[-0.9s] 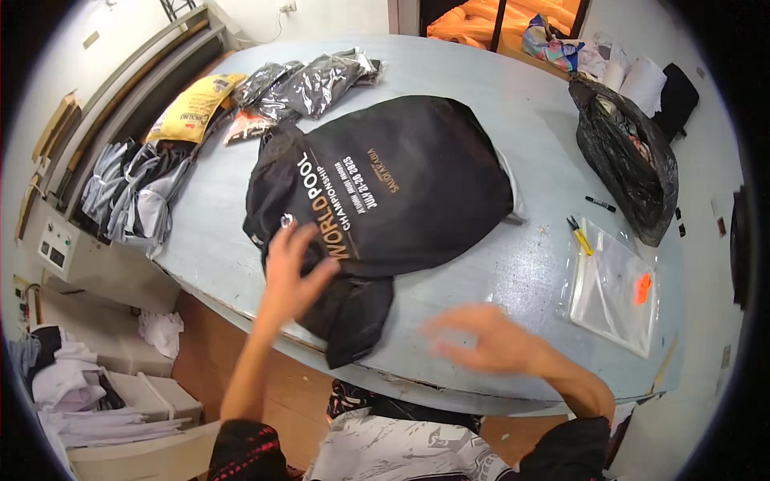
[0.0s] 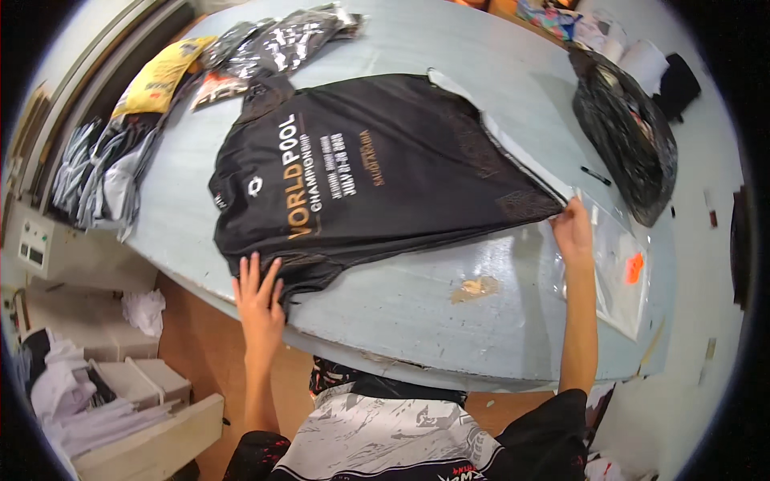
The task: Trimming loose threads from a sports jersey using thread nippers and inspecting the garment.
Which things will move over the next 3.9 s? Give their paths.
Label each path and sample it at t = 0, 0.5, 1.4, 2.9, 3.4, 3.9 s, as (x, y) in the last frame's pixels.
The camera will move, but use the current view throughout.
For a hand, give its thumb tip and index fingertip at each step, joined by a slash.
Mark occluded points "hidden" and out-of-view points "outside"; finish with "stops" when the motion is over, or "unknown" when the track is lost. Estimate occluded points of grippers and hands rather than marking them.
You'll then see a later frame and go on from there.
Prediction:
black World Pool Championship jersey: (373, 174) (346, 194) (359, 198) outside outside (499, 14)
left hand: (274, 285)/(278, 261) (241, 298)/(245, 264) (233, 320)/(234, 316) unknown
right hand: (568, 200)/(563, 190) (543, 266)/(544, 245) (529, 279)/(532, 254) unknown

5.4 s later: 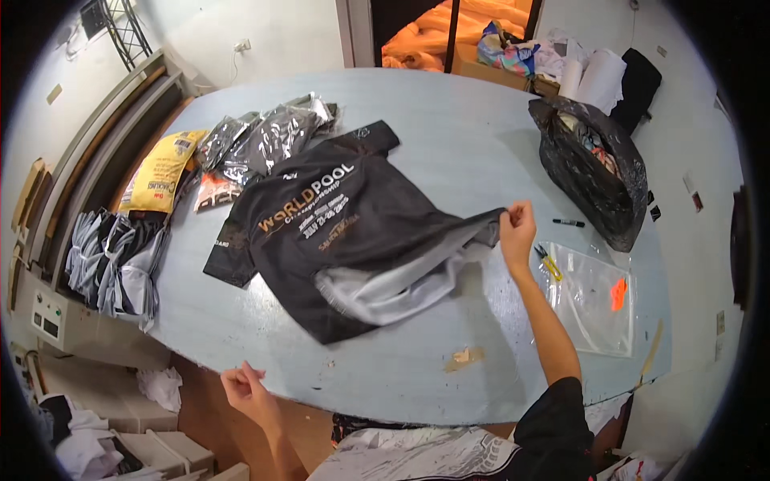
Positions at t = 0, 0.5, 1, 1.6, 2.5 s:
black World Pool Championship jersey: (343, 234) (333, 242) (353, 231) (286, 131) (331, 177)
left hand: (247, 364)/(251, 378) (336, 274)/(326, 264) (248, 247)/(247, 235) (92, 61)/(105, 58) (120, 71)/(130, 60)
right hand: (504, 212)/(505, 211) (484, 265)/(487, 258) (530, 236)/(526, 227) (574, 54)/(556, 45) (566, 5)/(582, 12)

